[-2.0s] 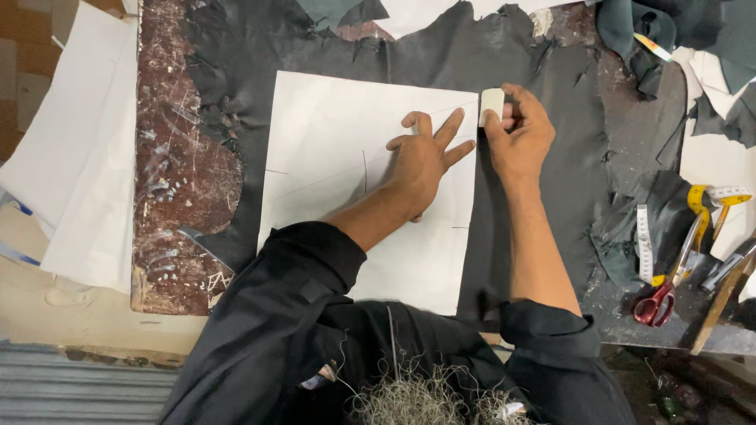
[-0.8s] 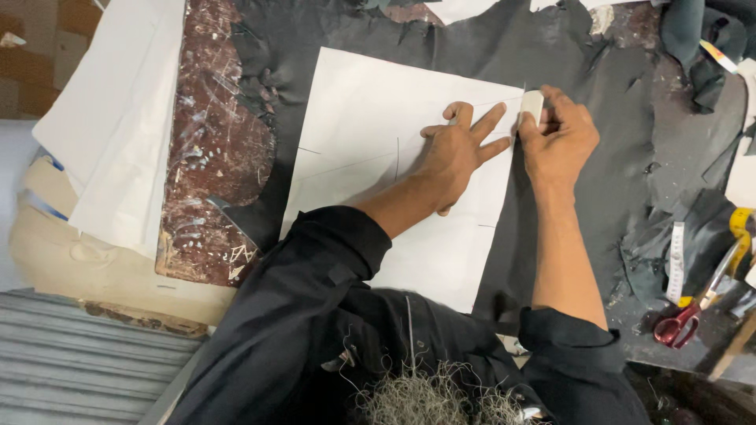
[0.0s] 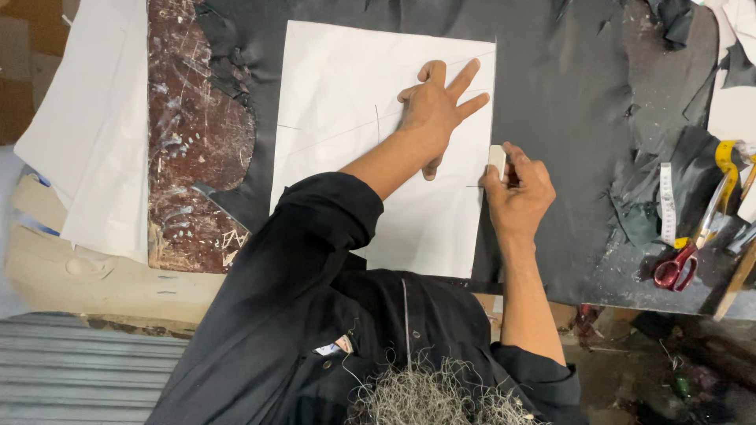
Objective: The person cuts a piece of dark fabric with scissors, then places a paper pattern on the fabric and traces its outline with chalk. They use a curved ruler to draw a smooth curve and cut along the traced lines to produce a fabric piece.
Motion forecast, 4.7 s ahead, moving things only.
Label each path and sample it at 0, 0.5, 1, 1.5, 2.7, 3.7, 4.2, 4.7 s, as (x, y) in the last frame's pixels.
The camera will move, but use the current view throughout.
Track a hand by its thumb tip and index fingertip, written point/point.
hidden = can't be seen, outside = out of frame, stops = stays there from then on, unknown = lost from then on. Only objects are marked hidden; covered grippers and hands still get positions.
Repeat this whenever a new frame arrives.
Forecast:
white tailor's chalk: (497, 159) (491, 212) (482, 266) (498, 300) (479, 230) (495, 235) stops
white paper pattern: (380, 148) (380, 148) (380, 148) (380, 148) (412, 156) (441, 170) (448, 175) (455, 181)
left hand: (416, 179)/(482, 93) (419, 180)/(486, 94) (418, 182)/(487, 98) (421, 168)/(460, 113) (354, 172)/(322, 124) (344, 150)/(314, 110) (344, 151)/(317, 112) (345, 145)/(322, 108)
right hand: (491, 168)/(507, 144) (485, 220)/(501, 199) (476, 271)/(491, 256) (494, 308)/(516, 295) (478, 235)/(485, 232) (495, 239)/(500, 235) stops

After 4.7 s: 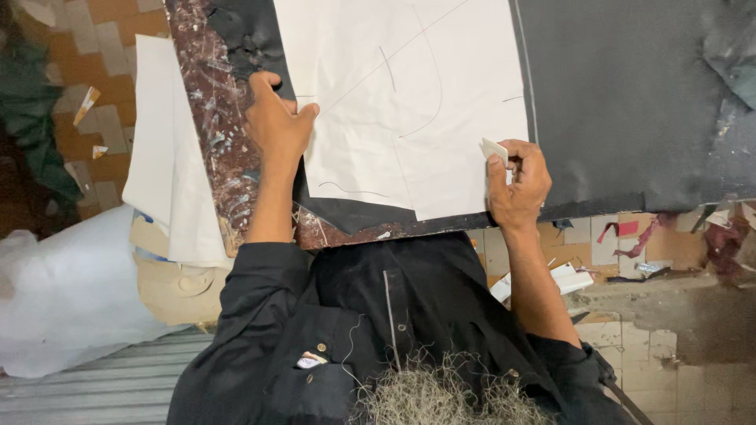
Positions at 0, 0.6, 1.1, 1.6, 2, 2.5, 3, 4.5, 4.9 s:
white tailor's chalk: (495, 151) (488, 139) (510, 139) (455, 188) (397, 223) (397, 227) (343, 206) (397, 209) (364, 203)
white paper pattern: (402, 94) (370, 92) (380, 94) (333, 122) (296, 131) stops
left hand: (313, 109)/(274, 79) (314, 127)/(314, 93) (350, 140)/(346, 102) (355, 184)/(352, 125) (375, 194)/(339, 129) (375, 188)/(339, 122) (323, 153)/(342, 133) (327, 160)/(338, 135) (329, 149)/(333, 127)
right hand: (494, 154)/(502, 149) (490, 147)/(503, 145) (508, 145)/(522, 143) (454, 190)/(471, 176) (398, 229)/(399, 207) (399, 233)/(397, 212) (352, 207)/(347, 198) (408, 212)/(398, 202) (373, 206)/(364, 197)

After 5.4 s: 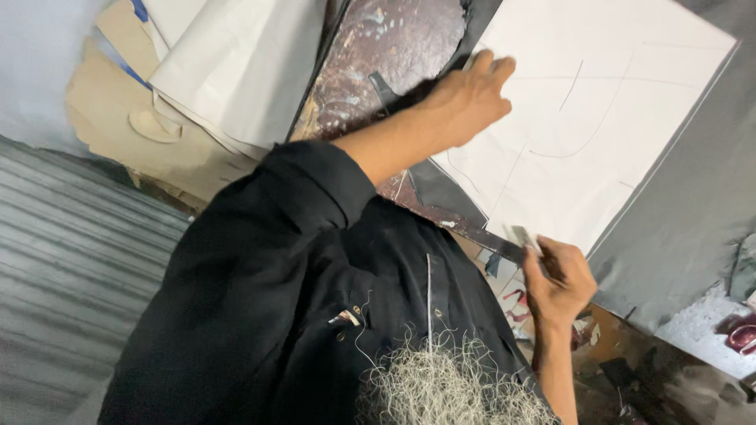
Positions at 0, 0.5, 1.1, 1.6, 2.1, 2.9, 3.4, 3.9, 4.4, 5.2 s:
white tailor's chalk: (526, 240) (601, 212) (614, 208) (613, 208) (601, 207) (584, 230) (437, 175) (424, 175) (438, 155) (445, 131)
white paper pattern: (573, 118) (605, 149) (614, 163) (606, 157) (578, 158) (566, 161) (554, 152) stops
left hand: (464, 115)/(484, 109) (494, 148)/(495, 106) (485, 92)/(486, 39) (484, 90)/(478, 41) (478, 96)/(473, 50) (521, 195)/(533, 164) (525, 201)/(535, 157) (521, 204)/(525, 174) (511, 220)/(516, 190) (511, 218)/(514, 188)
right hand: (531, 247)/(538, 239) (599, 217)/(612, 221) (612, 213)/(613, 220) (609, 214)/(612, 218) (600, 212)/(606, 215) (583, 238)/(595, 238) (467, 178)/(444, 167) (445, 181)/(429, 171) (459, 162)/(444, 151) (457, 141)/(456, 111)

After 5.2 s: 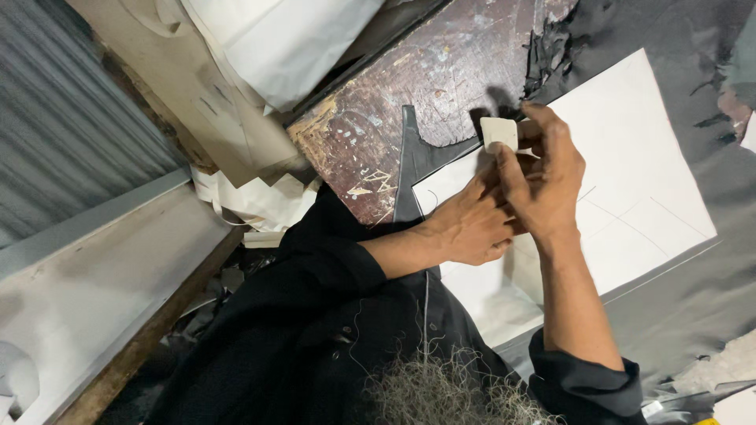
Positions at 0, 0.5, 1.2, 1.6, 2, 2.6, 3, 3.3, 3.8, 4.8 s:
white tailor's chalk: (500, 133) (486, 128) (638, 246) (718, 296) (712, 297) (703, 300) (697, 302) (683, 310) (688, 312) outside
white paper pattern: (585, 201) (585, 201) (561, 204) (566, 221) (584, 215) (579, 210) (575, 208) (579, 212) (581, 214) (598, 233)
left hand: (504, 244)/(522, 216) (502, 244)/(517, 220) (518, 239)/(565, 210) (524, 244)/(577, 226) (524, 227)/(582, 212) (534, 241)/(588, 224) (535, 240)/(591, 223) (535, 241)/(591, 225) (534, 240)/(592, 224) (539, 244)/(597, 228)
right hand: (505, 151)/(525, 118) (492, 137)/(503, 129) (627, 250)/(662, 239) (705, 297)/(726, 297) (699, 323)/(683, 316) (671, 293)/(697, 296) (683, 279)/(689, 279) (683, 287)/(677, 294) (681, 285)/(675, 297) (750, 307)/outside

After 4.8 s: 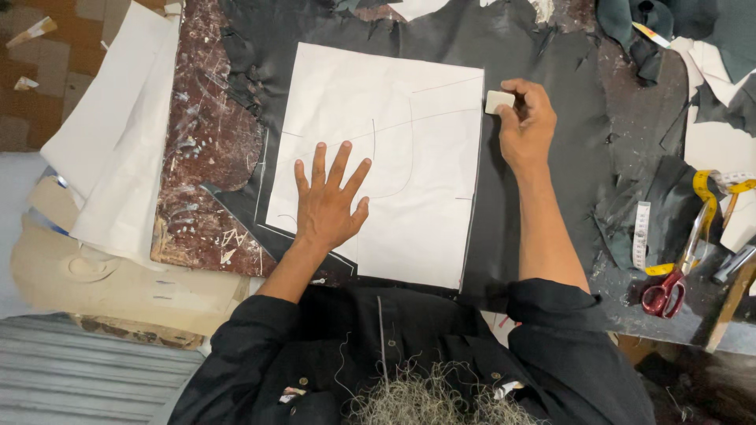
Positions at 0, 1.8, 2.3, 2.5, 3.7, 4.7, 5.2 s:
white paper pattern: (378, 163) (360, 162) stops
curved wooden ruler: (731, 301) hidden hidden hidden (393, 148) (275, 194) (273, 186)
left hand: (364, 201)/(367, 161) (347, 196)/(349, 157) (353, 191)/(357, 152) (343, 188)/(345, 150) (368, 164)/(366, 151) (217, 243)/(209, 245) (232, 216)/(216, 195)
right hand: (501, 107)/(505, 89) (694, 248)/(698, 251) (523, 218)/(517, 216) (506, 227)/(500, 227) (471, 213)/(498, 192) (486, 138)/(503, 110) (489, 146)/(500, 127)

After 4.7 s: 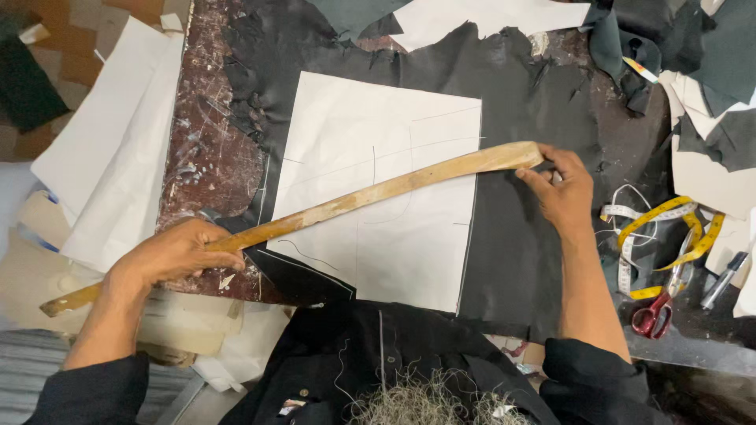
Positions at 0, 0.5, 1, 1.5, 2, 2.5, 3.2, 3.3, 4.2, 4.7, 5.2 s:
curved wooden ruler: (310, 217) (305, 206) (369, 191) (361, 190) (313, 225) (323, 230) (327, 224) (325, 226) (357, 219) (348, 215) (348, 219)
left hand: (247, 261)/(237, 262) (262, 233)/(247, 212) (260, 232)/(253, 214) (259, 231)/(252, 213) (266, 245)/(259, 227) (270, 265)/(261, 244) (258, 265)/(250, 246) (261, 268)/(251, 249) (259, 259)/(250, 241) stops
right hand: (520, 171)/(539, 146) (520, 178)/(534, 160) (547, 175)/(549, 169) (547, 167)/(544, 169) (536, 182)/(547, 167) (533, 174)/(542, 159) (525, 178)/(537, 161) (525, 177)/(535, 160) (543, 184)/(555, 175) (537, 188)/(544, 175) (543, 193)/(550, 178)

